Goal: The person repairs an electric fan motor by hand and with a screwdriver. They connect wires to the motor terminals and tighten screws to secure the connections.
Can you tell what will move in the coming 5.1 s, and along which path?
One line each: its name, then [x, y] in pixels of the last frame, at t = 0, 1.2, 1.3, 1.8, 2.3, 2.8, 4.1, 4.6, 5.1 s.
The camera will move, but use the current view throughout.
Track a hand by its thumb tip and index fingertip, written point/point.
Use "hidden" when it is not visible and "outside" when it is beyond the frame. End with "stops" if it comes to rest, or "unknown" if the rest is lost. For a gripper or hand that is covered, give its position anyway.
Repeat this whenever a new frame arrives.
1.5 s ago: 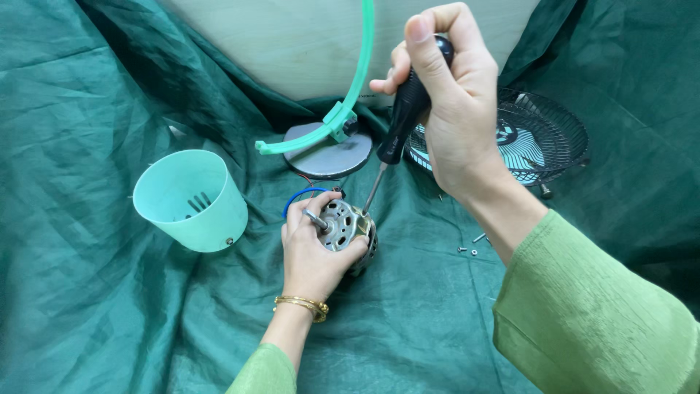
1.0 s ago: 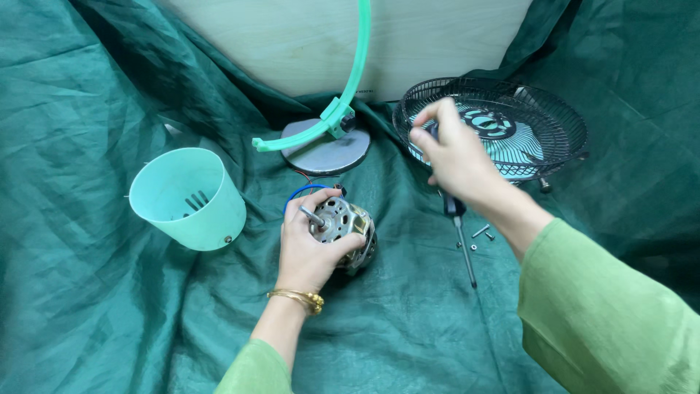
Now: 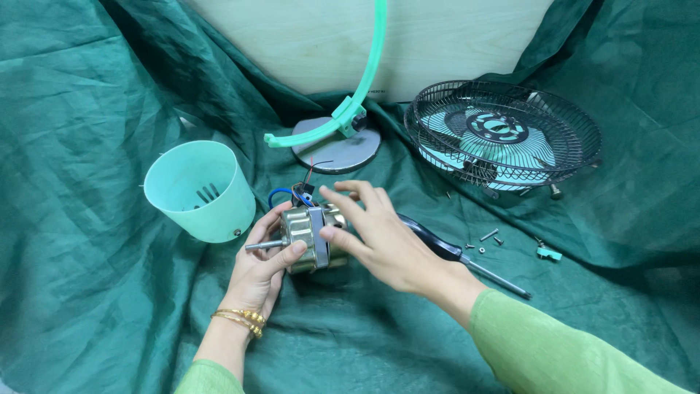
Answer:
metal fan motor with wires: [314, 238] [345, 225] [348, 228] [341, 215] stops
left hand: [302, 248]/[290, 204] [324, 223]/[318, 195] [299, 208]/[308, 191] [326, 176]/[334, 180] [336, 180]/[339, 184] [336, 179]/[338, 183] [337, 183]/[323, 183] [335, 179]/[329, 184] [335, 178]/[329, 185]
right hand: [328, 237]/[327, 190] [357, 259]/[350, 191] [358, 261]/[349, 190] [339, 249]/[334, 172] [340, 246]/[343, 174] [341, 246]/[347, 183] stops

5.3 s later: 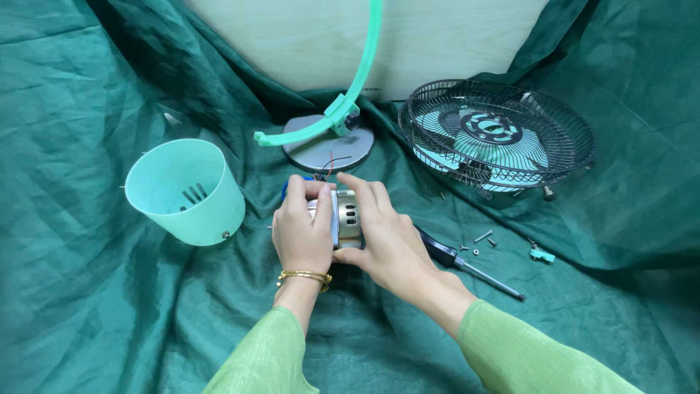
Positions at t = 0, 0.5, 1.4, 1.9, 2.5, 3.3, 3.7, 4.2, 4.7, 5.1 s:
right hand: [336, 259]/[344, 177] [335, 258]/[347, 193] [335, 259]/[342, 188] [339, 263]/[348, 183] [337, 260]/[361, 175] [336, 263]/[348, 188] [335, 261]/[356, 176] [334, 258]/[351, 187] [335, 262]/[352, 192] [336, 263]/[349, 183]

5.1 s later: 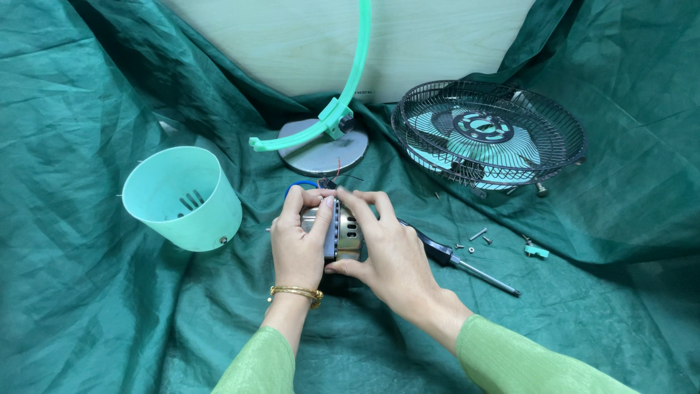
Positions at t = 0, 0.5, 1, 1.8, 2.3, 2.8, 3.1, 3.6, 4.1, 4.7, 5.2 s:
right hand: [330, 271]/[341, 190] [329, 269]/[346, 196] [332, 268]/[347, 197] [334, 272]/[349, 200] [334, 271]/[352, 201] [332, 271]/[348, 187] [333, 271]/[344, 197] [330, 269]/[344, 200] [337, 270]/[339, 209] [347, 225]/[338, 196] [346, 203]/[340, 190]

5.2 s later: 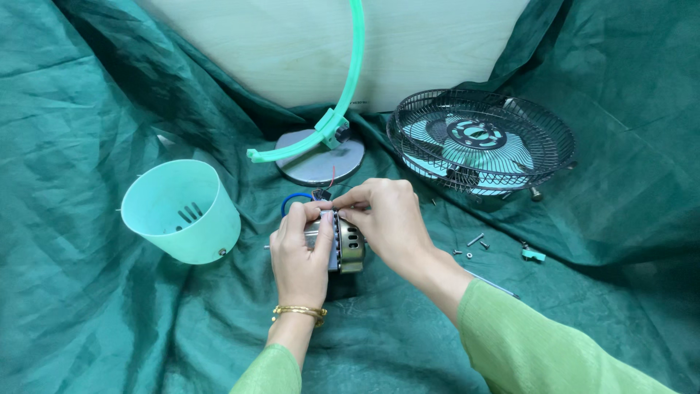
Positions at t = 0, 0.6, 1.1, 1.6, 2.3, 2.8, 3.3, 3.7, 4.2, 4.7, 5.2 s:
left hand: [329, 214]/[322, 217] [330, 214]/[323, 217] [329, 215]/[319, 220] [327, 214]/[317, 219] [332, 216]/[323, 215] [334, 217]/[325, 219] [337, 220]/[328, 220] stops
right hand: [344, 213]/[338, 200] [344, 213]/[346, 209] [344, 233]/[341, 214] [348, 238]/[343, 221] [337, 221]/[341, 201] [349, 219]/[345, 208] [346, 217]/[353, 212] [352, 217]/[353, 210] [354, 220]/[353, 208] [358, 230]/[357, 217] [356, 223]/[356, 211]

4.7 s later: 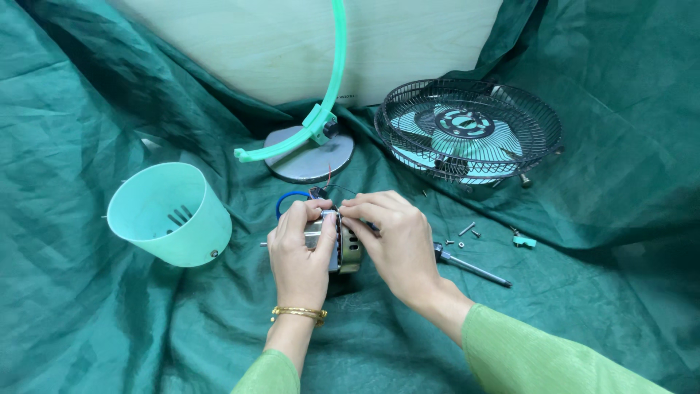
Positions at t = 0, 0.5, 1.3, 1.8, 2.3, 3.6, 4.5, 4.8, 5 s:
metal fan motor with wires: [332, 243] [333, 241] [327, 242] [321, 237] [324, 239] [328, 241] [323, 245] [316, 243] [310, 245]
left hand: [332, 216]/[323, 216] [330, 213]/[319, 215] [323, 215]/[312, 218] [316, 208]/[306, 213] [320, 212]/[309, 216] [323, 215]/[313, 216] [321, 219]/[303, 219] [312, 211]/[297, 216] [277, 208]/[283, 215]
right hand: [347, 221]/[345, 208] [345, 214]/[344, 202] [341, 218]/[332, 200] [333, 232]/[327, 202] [339, 217]/[330, 199] [339, 212]/[336, 201] [356, 219]/[343, 211] [354, 226]/[327, 209] [343, 231]/[312, 213]

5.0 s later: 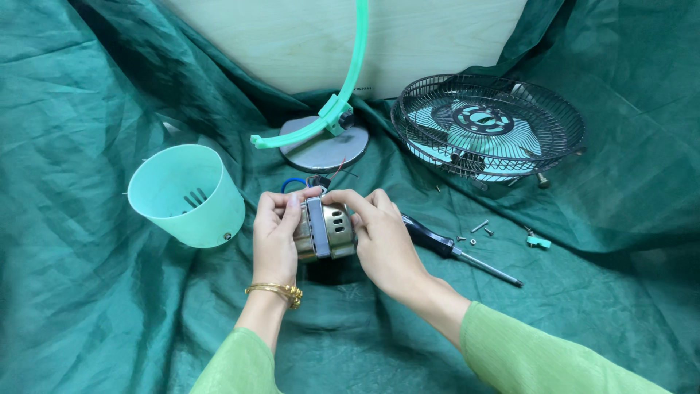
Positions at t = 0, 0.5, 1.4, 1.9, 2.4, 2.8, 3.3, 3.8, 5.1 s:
metal fan motor with wires: [323, 230] [327, 231] [334, 229] [347, 234] [347, 234] [347, 234] [351, 226] [348, 232] [335, 250]
long silver bolt: hidden hidden [297, 202] [337, 190] [356, 190] [366, 194] [477, 213] [474, 221] [474, 221]
left hand: [293, 193]/[299, 200] [289, 196]/[295, 209] [279, 190]/[283, 206] [326, 185]/[321, 187] [346, 188]/[339, 186] [358, 190]/[351, 190] [360, 199]/[335, 180] [372, 236]/[338, 198] [309, 255]/[340, 211]
right hand: [355, 218]/[326, 199] [366, 220]/[329, 199] [374, 228]/[348, 196] [361, 191]/[357, 184] [369, 181]/[364, 174] [375, 187]/[365, 180] [489, 207]/[484, 202] [481, 209]/[474, 202] [364, 246]/[352, 235]

